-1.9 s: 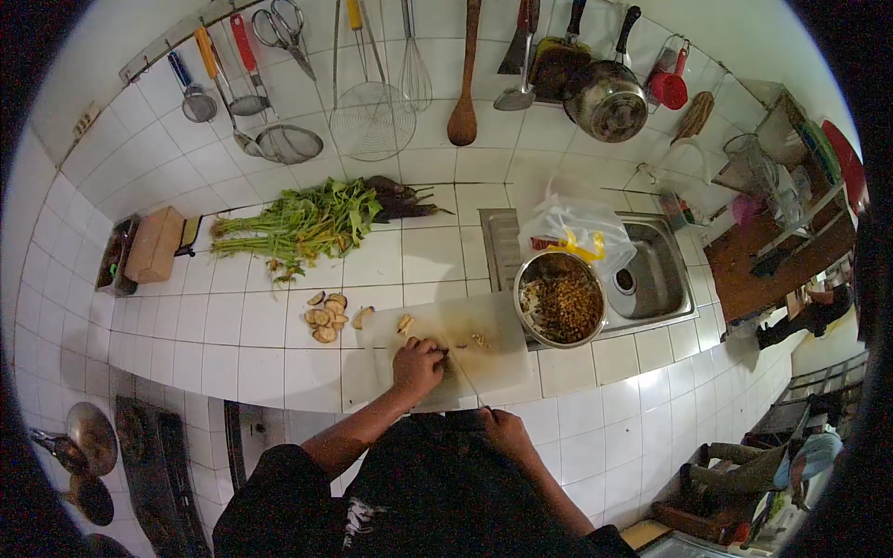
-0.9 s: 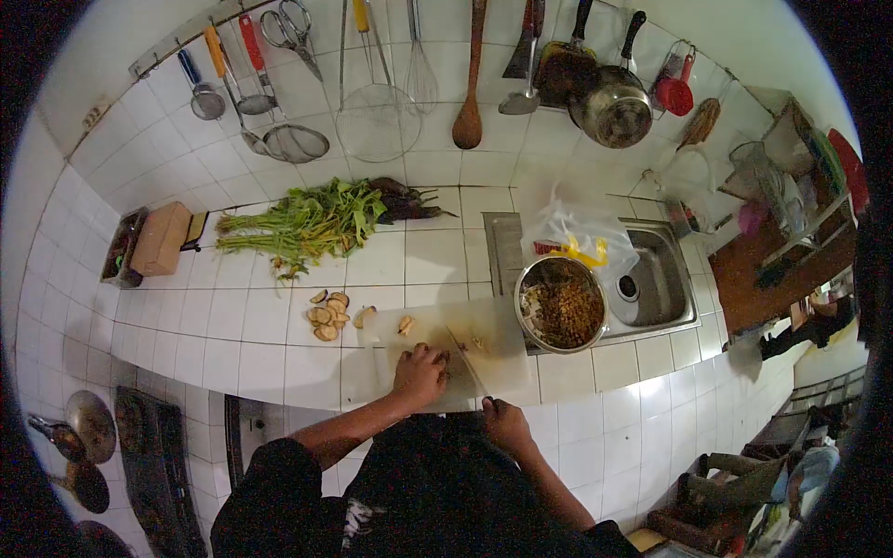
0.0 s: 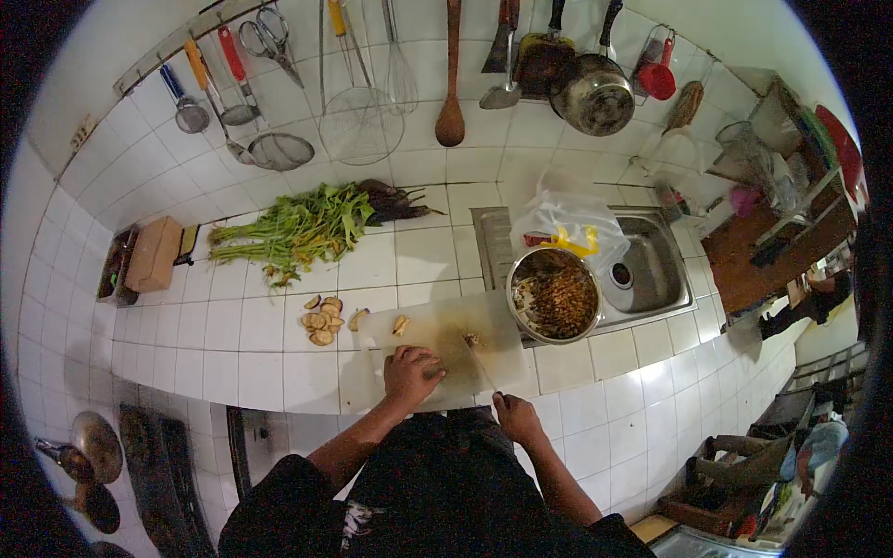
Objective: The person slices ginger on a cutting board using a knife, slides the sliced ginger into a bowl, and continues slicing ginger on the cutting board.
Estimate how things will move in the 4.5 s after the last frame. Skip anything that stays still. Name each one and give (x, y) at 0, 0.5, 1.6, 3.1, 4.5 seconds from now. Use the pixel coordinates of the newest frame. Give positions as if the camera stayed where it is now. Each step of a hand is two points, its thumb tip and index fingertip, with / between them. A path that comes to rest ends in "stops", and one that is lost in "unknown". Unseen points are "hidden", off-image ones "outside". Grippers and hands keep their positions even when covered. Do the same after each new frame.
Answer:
kitchen knife: (484, 371) (483, 367) (473, 364) (467, 375) (467, 374)
small ginger piece: hidden hidden (428, 334) (445, 344) (446, 345)
left hand: (442, 374)/(437, 362) (424, 360)/(418, 348) (426, 336)/(424, 331) (440, 352)/(441, 343) (438, 352)/(436, 346)

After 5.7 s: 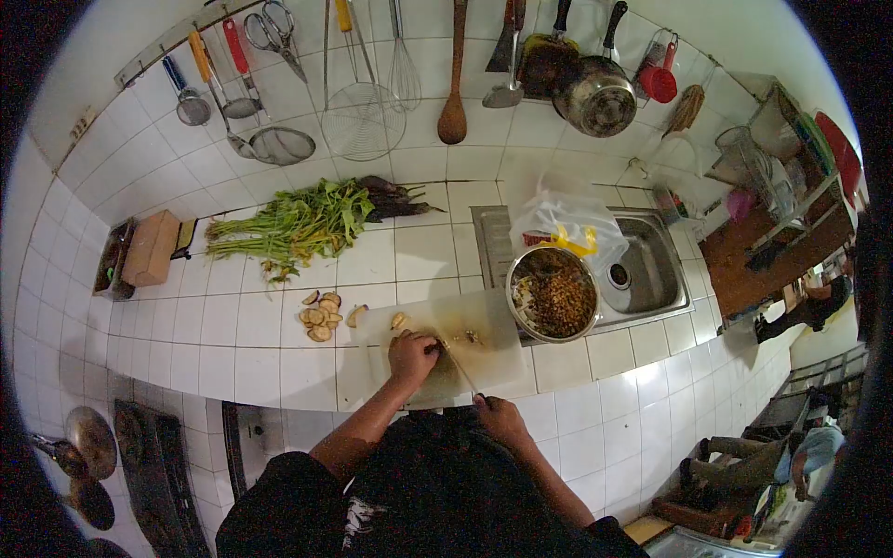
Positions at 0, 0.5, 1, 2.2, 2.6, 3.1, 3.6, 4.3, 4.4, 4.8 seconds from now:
kitchen knife: (460, 370) (460, 370) (460, 375) (459, 367) (458, 375) (469, 368) (485, 383) (488, 371) (484, 369) (493, 362)
left hand: (435, 349)/(433, 344) (433, 352)/(431, 345) (431, 351)/(430, 346) (430, 364)/(429, 355) (433, 373)/(426, 353) (439, 370)/(426, 344) (464, 334)/(448, 304) (430, 362)/(422, 349) (422, 362)/(415, 349) (403, 337)/(395, 323)
right hand: (478, 397)/(483, 408) (476, 399)/(483, 409) (474, 399)/(482, 410) (473, 396)/(482, 410) (471, 398)/(480, 409) (483, 403)/(492, 410) (495, 415)/(504, 416) (499, 405)/(504, 412) (498, 406)/(504, 412) (506, 401)/(512, 411)

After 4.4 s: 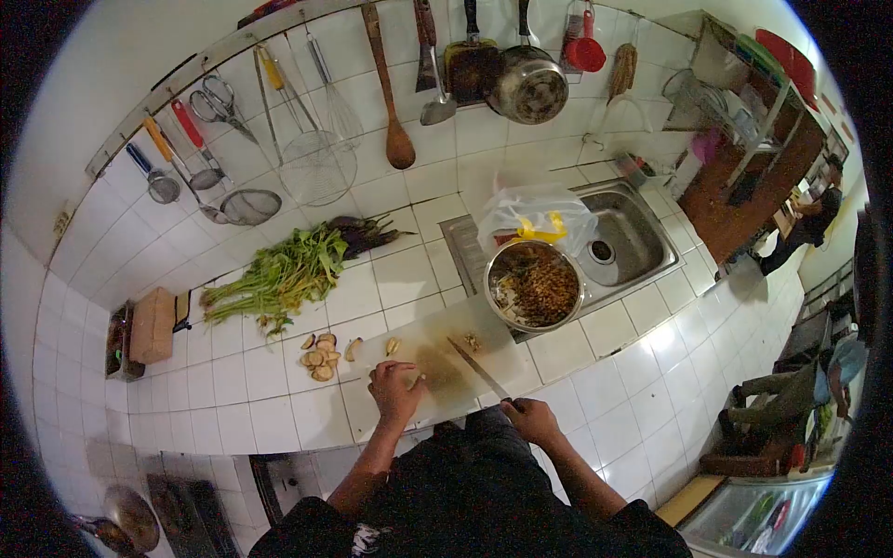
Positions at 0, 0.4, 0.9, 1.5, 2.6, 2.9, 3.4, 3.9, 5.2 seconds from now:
kitchen knife: (481, 372) (488, 364) (496, 357) (496, 364) (487, 375) (488, 379) (485, 377) (483, 375) (478, 373)
left hand: (421, 379)/(411, 368) (398, 359)/(387, 348) (395, 356)/(389, 349) (402, 358)/(397, 353) (450, 365)/(447, 356) (449, 364)/(445, 357) (447, 368)/(443, 362) (445, 369)/(443, 362) (448, 375)/(444, 369)
right hand: (503, 405)/(512, 409) (508, 399)/(518, 407) (514, 389)/(524, 401) (520, 393)/(528, 405) (505, 393)/(515, 404) (508, 398)/(517, 409) (506, 396)/(516, 407) stops

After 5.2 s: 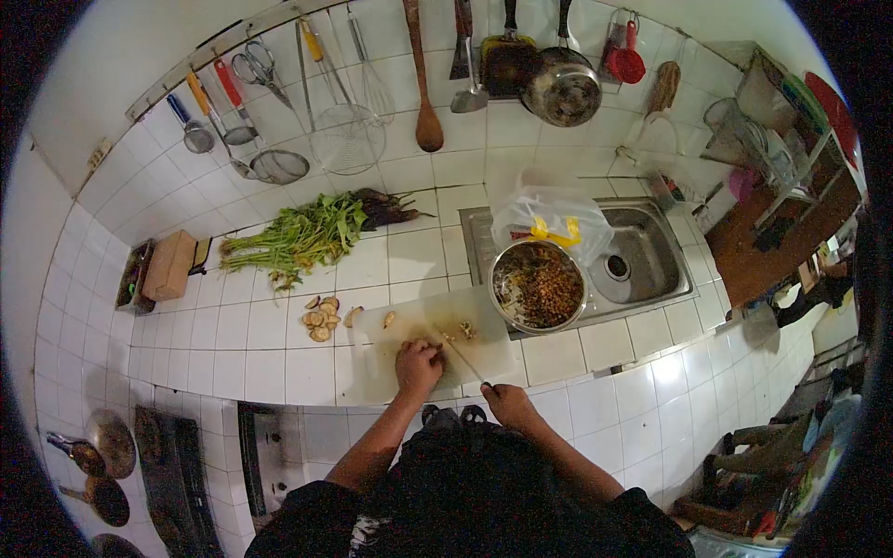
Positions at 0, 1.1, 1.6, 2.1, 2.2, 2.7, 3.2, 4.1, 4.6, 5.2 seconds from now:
kitchen knife: (466, 361) (455, 359) (472, 358) (458, 347) (454, 342) (477, 366) (477, 372) (473, 359) (474, 368) (476, 355)
left hand: (438, 358)/(435, 351) (440, 368)/(437, 358) (444, 366)/(439, 346) (450, 369)/(445, 354) stops
right hand: (482, 387)/(493, 399) (475, 382)/(486, 395) (479, 377)/(490, 389) (473, 372)/(482, 380) (472, 368)/(482, 376) (493, 388)/(503, 400) (492, 390)/(504, 406) (492, 386)/(501, 397) (491, 394)/(501, 407) (493, 380)/(502, 394)

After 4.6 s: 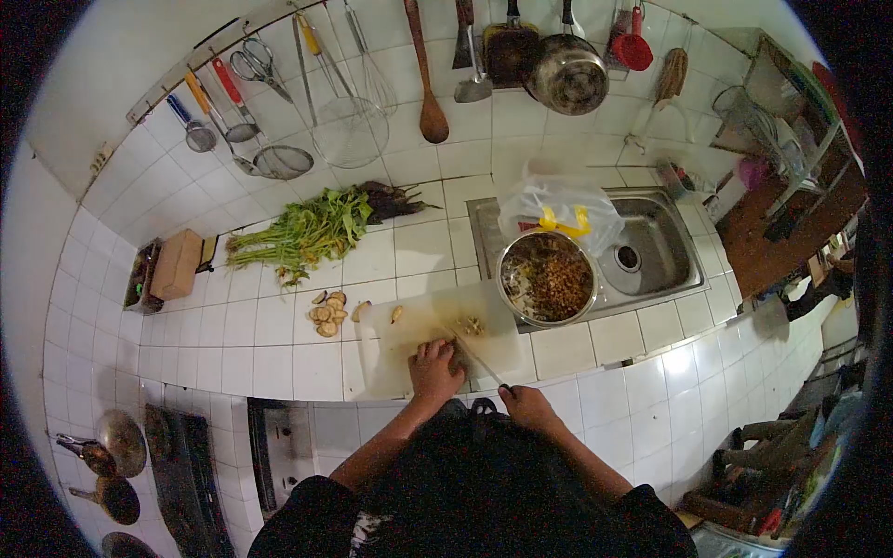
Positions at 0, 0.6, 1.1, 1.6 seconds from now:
left hand: (459, 371)/(451, 348) (458, 366)/(448, 338) (460, 363)/(457, 339) (459, 348)/(453, 323)

